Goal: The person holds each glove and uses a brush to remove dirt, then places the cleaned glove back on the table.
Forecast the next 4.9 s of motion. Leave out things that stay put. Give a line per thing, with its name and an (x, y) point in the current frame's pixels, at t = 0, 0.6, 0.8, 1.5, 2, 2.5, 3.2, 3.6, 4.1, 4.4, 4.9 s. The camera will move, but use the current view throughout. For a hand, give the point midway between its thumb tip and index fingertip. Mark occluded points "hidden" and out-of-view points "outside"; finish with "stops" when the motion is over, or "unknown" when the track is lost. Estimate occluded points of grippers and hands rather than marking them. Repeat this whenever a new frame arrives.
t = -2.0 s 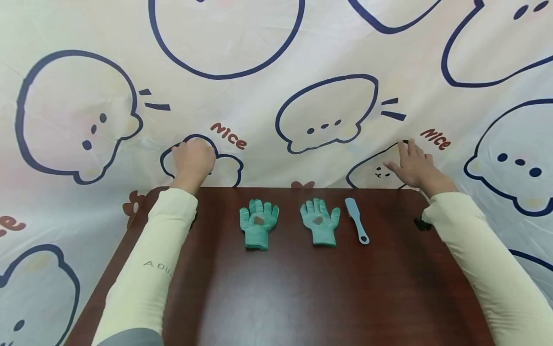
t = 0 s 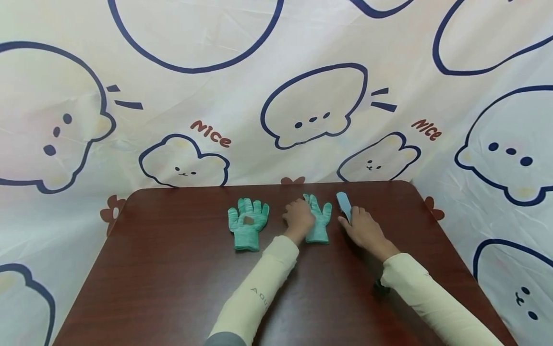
green knit glove: (318, 221) (321, 222) (323, 223) (319, 219) (312, 201) (315, 204) (317, 209) (316, 205) (319, 202) (320, 202) (318, 206)
light blue brush: (347, 211) (347, 212) (347, 211) (349, 210) (348, 212) (353, 206) (329, 204) (329, 204) (337, 202) (341, 200) (331, 202)
left hand: (299, 209) (304, 213) (304, 208) (307, 212) (302, 189) (304, 189) (307, 194) (303, 197) (308, 198) (306, 199) (313, 197)
right hand: (341, 215) (341, 215) (340, 215) (348, 215) (347, 218) (351, 208) (324, 209) (326, 208) (334, 208) (337, 206) (329, 207)

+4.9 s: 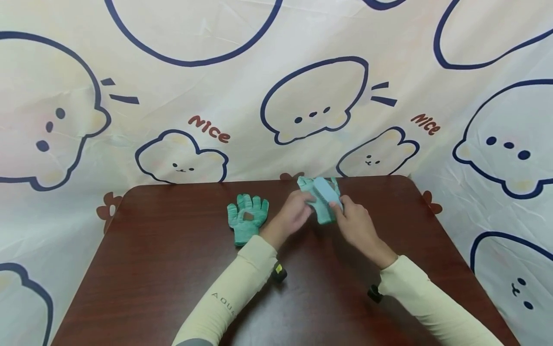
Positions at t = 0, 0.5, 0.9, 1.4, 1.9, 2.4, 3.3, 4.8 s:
light blue brush: (332, 198) (337, 196) (342, 197) (353, 201) (344, 199) (338, 195) (330, 193) (336, 189)
left hand: (313, 193) (313, 193) (316, 197) (316, 205) (310, 192) (314, 193) (313, 189) (311, 185)
right hand: (329, 203) (335, 202) (340, 204) (351, 203) (341, 206) (335, 203) (329, 201) (334, 198)

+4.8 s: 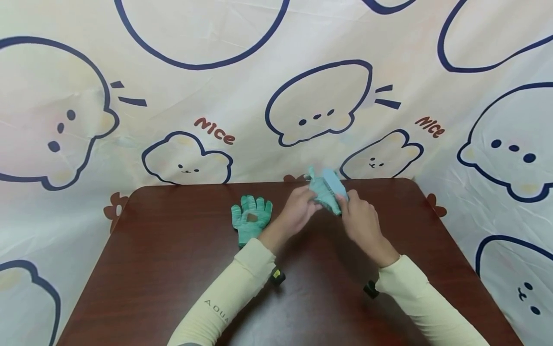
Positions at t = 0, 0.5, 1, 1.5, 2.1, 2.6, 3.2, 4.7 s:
light blue brush: (340, 190) (350, 185) (342, 191) (350, 185) (344, 187) (342, 189) (340, 191) (352, 187)
right hand: (337, 200) (346, 195) (339, 201) (345, 195) (342, 198) (339, 198) (338, 201) (348, 197)

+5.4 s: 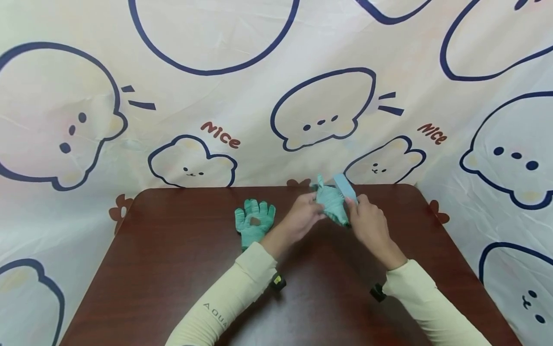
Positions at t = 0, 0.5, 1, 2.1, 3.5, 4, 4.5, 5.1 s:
light blue brush: (349, 194) (336, 201) (346, 196) (346, 195) (352, 195) (337, 200) (350, 196) (337, 198)
right hand: (347, 203) (335, 208) (344, 205) (342, 204) (347, 203) (336, 209) (346, 205) (336, 208)

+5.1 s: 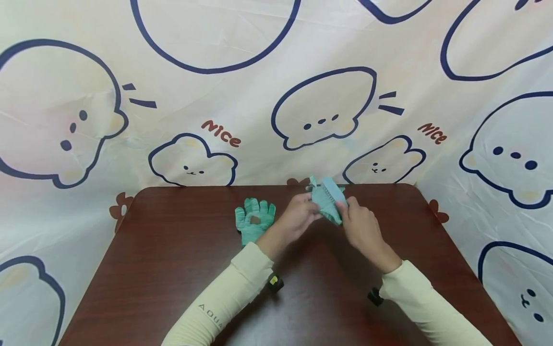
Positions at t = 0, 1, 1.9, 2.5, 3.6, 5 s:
light blue brush: (338, 197) (336, 198) (334, 202) (350, 195) stops
right hand: (337, 207) (334, 209) (332, 211) (346, 205) (349, 203) (341, 206)

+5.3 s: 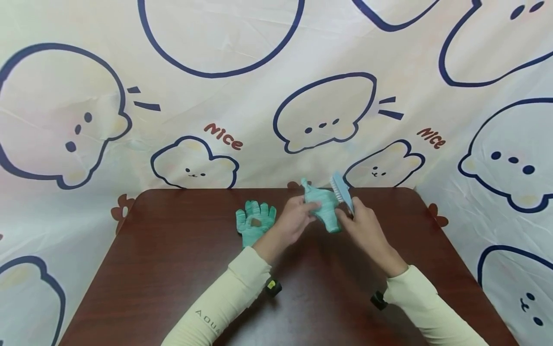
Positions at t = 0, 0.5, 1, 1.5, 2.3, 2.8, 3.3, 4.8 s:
light blue brush: (347, 196) (345, 190) (347, 189) (345, 190) (352, 204) (357, 202) (359, 200) (330, 205)
right hand: (337, 211) (336, 206) (334, 202) (325, 204) (330, 208) (336, 206) (339, 205) (324, 214)

